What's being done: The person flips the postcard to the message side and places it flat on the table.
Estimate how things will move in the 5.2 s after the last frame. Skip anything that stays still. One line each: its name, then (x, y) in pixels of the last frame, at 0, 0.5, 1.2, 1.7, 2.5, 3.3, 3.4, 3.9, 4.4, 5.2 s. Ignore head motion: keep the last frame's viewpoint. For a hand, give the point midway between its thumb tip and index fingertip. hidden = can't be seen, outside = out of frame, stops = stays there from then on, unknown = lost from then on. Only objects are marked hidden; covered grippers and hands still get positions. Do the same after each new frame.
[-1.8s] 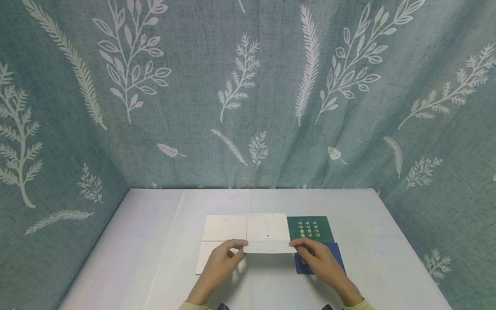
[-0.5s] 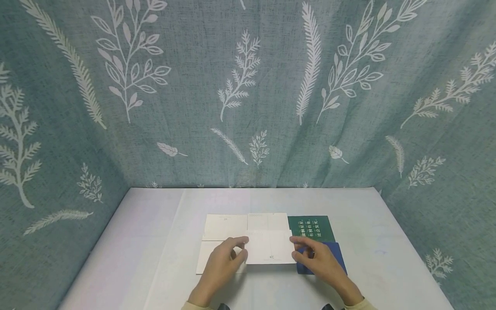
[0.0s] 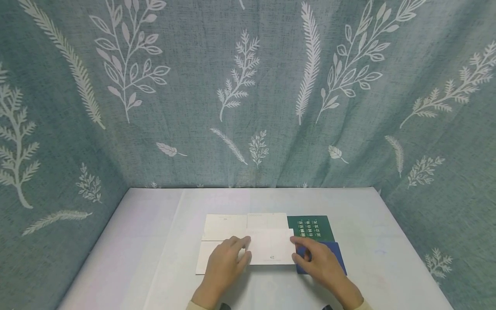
blue postcard with white text: (336, 252) (336, 252) (336, 252) (336, 252) (336, 252) (336, 252) (336, 252) (336, 252) (336, 252) (322, 257)
left hand: (243, 244) (245, 249) (246, 254) (246, 255) (245, 259) (248, 253) (251, 251) (272, 248) (291, 250) (296, 252)
right hand: (285, 247) (284, 251) (284, 256) (284, 256) (284, 258) (293, 251) (299, 248) (325, 246) (337, 250) (330, 251)

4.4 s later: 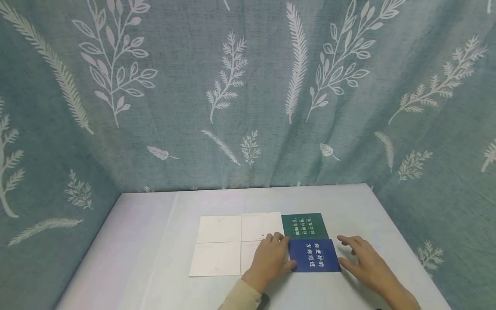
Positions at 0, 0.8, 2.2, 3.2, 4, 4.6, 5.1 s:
blue postcard with white text: (314, 256) (315, 255) (317, 255) (317, 256) (317, 253) (295, 238) (277, 235)
left hand: (285, 249) (291, 250) (292, 249) (293, 248) (289, 245) (266, 232) (249, 231)
right hand: (331, 247) (324, 248) (327, 238) (330, 253) (332, 251) (313, 237) (294, 234)

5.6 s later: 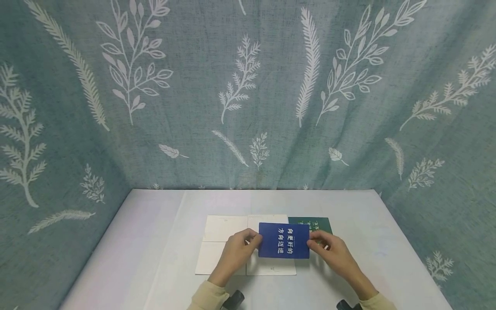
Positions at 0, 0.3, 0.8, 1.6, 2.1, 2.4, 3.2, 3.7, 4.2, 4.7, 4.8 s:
blue postcard with white text: (284, 240) (283, 242) (282, 242) (282, 239) (285, 240) (285, 239) (287, 240) (290, 240) (294, 241) (304, 237) (307, 237)
left hand: (255, 236) (255, 237) (255, 238) (254, 235) (255, 234) (256, 235) (255, 235) (259, 234) (263, 235) (274, 232) (276, 232)
right hand: (300, 239) (300, 242) (299, 242) (298, 240) (300, 237) (301, 237) (302, 237) (304, 238) (308, 237) (320, 234) (322, 234)

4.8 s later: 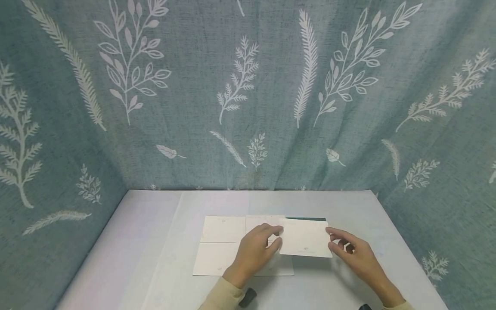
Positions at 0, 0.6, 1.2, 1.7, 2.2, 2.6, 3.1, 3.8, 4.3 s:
blue postcard with white text: (305, 238) (317, 246) (319, 256) (317, 258) stops
left hand: (274, 232) (287, 241) (291, 251) (290, 253) (290, 254) (292, 257) (292, 259) (286, 235) (289, 226)
right hand: (320, 235) (332, 243) (331, 252) (330, 256) (329, 258) (328, 260) (328, 260) (332, 244) (323, 234)

